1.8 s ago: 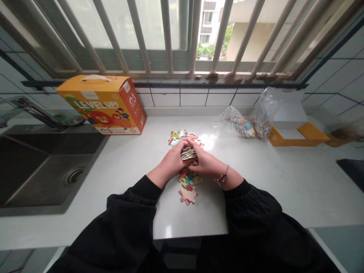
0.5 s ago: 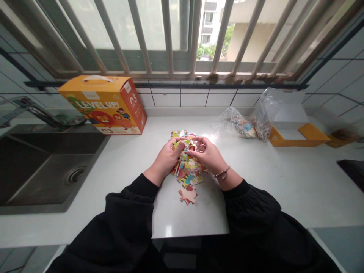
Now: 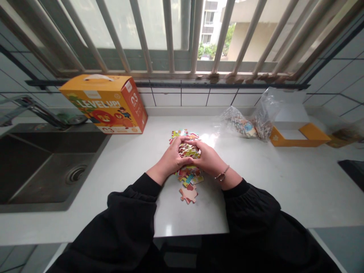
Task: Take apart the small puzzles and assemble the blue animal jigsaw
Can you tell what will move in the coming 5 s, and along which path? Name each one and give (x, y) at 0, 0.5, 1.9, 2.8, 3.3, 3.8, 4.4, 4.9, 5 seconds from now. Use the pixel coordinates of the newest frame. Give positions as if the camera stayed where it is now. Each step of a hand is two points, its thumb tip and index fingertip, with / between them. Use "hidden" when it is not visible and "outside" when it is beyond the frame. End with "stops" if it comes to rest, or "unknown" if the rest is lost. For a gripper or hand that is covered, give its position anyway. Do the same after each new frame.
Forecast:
stack of jigsaw pieces: (189, 151) (206, 140) hidden (194, 145) (202, 142) (211, 138) (210, 138) (209, 139) (207, 138)
left hand: (195, 160)/(190, 140) (185, 165)/(180, 150) (183, 180)/(182, 162) (186, 149)/(180, 145) (175, 142)/(175, 141) (179, 141)/(178, 135) (176, 143)/(174, 143) (177, 143)/(174, 138) (180, 142)/(177, 140)
right hand: (185, 161)/(184, 147) (197, 143)/(202, 141) unknown

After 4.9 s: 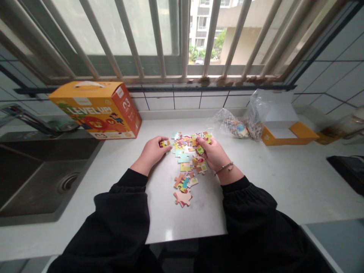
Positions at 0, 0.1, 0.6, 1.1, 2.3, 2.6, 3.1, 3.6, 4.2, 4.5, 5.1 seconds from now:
stack of jigsaw pieces: (202, 141) (200, 141) (189, 145) (203, 137) (204, 138) (203, 138) (202, 140) (191, 145) (191, 146) (194, 144) (187, 148)
left hand: (172, 147)/(169, 141) (174, 145)/(171, 143) (181, 138)/(186, 140) (189, 150)/(189, 143) (185, 157)/(179, 143) (185, 160)/(177, 142) (177, 148)/(172, 148) (178, 140)/(176, 140) (181, 144)/(176, 146) (174, 136)/(172, 139) (176, 140)/(187, 145)
right hand: (197, 137)/(199, 140) (195, 138)/(196, 142) (187, 143)/(184, 145) (201, 135)/(200, 137) (199, 136)/(200, 138) (199, 136)/(200, 138) (197, 137)/(198, 139) (188, 147)/(185, 145) (185, 148)/(186, 145) (189, 143)/(190, 144) (184, 147)/(183, 146)

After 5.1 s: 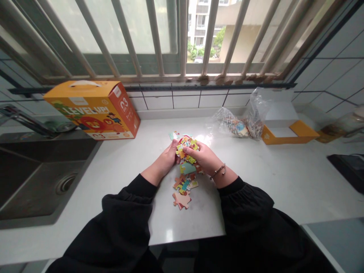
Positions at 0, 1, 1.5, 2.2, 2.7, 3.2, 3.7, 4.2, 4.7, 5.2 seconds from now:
stack of jigsaw pieces: (187, 148) (284, 119) (279, 138) (274, 174) (220, 147) (215, 150) (214, 153) (217, 150) (221, 150) (217, 150)
small orange box with white lid: (286, 127) (286, 127) (286, 137) (283, 171) (235, 146) (225, 144) stops
left hand: (175, 140)/(186, 145) (173, 146)/(173, 146) (173, 147)/(173, 146) (174, 146)/(174, 146) (173, 146)/(173, 144) (173, 146)/(173, 145) (173, 146)/(173, 145) (175, 147)/(175, 146) (178, 149)/(179, 151) (180, 151)/(180, 153)
right hand: (183, 147)/(183, 146) (275, 120)/(292, 120) (274, 143)/(283, 147) (266, 180)/(274, 179) (215, 151)/(224, 147) (214, 145)/(219, 143) (211, 167)/(217, 143) (213, 160)/(215, 147) (233, 138)/(233, 141) (224, 139)/(221, 149)

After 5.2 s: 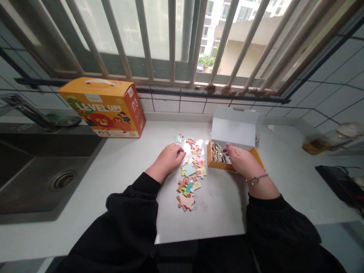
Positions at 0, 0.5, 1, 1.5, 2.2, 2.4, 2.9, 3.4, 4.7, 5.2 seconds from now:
bunch of pastel jigsaw pieces: (187, 193) (187, 193) (179, 175) (182, 166) (182, 166) (181, 166) (180, 168) (179, 166) (185, 156) (181, 159)
left hand: (184, 154)/(183, 155) (191, 175)/(189, 162) (174, 162)/(171, 157) (171, 157)/(168, 151) (169, 162)/(163, 154) (172, 163)/(167, 156) (176, 160)/(174, 157) (175, 159)/(176, 155) (184, 168)/(182, 160) (179, 143)/(172, 138)
right hand: (227, 145)/(223, 154) (198, 182)/(200, 174) (172, 187)/(177, 163) (174, 174)/(179, 159) (176, 171)/(184, 157) (174, 172)/(183, 160) (173, 173)/(183, 164) (171, 170)/(179, 159) (176, 160)/(184, 154) (168, 163)/(178, 160)

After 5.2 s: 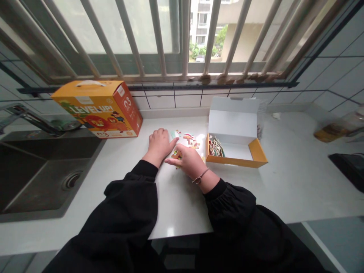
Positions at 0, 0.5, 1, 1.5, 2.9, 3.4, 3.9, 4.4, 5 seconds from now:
bunch of pastel jigsaw pieces: (177, 155) (184, 149) (183, 151) (171, 173) (180, 158) (180, 158) (183, 153) stops
left hand: (177, 139)/(170, 135) (180, 139)/(175, 134) (177, 144)/(177, 147) (200, 165)/(202, 143) (175, 155)/(174, 148) (176, 151)/(172, 144) (179, 150)/(175, 148) (172, 171)/(172, 155) (181, 160)/(178, 154)
right hand: (165, 161)/(175, 157) (173, 144)/(181, 147) (175, 143)/(185, 144) (154, 173)/(166, 171) (178, 145)/(184, 155) (177, 145)/(184, 155) (185, 138)/(187, 149) stops

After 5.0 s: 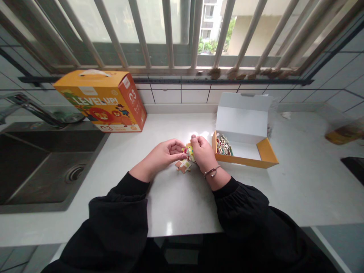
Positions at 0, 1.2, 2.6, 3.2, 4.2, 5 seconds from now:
bunch of pastel jigsaw pieces: (190, 152) (191, 151) (195, 146) (196, 146) (204, 145) (227, 147)
left hand: (188, 157)/(184, 150) (181, 164)/(174, 156) (190, 144)/(192, 137) (190, 160)/(185, 154) (183, 157)/(181, 150) (193, 163)/(193, 158)
right hand: (192, 134)/(191, 144) (195, 133)/(194, 143) (202, 130)/(198, 140) (204, 131)/(199, 141) (211, 130)/(208, 136) (222, 149)/(227, 145)

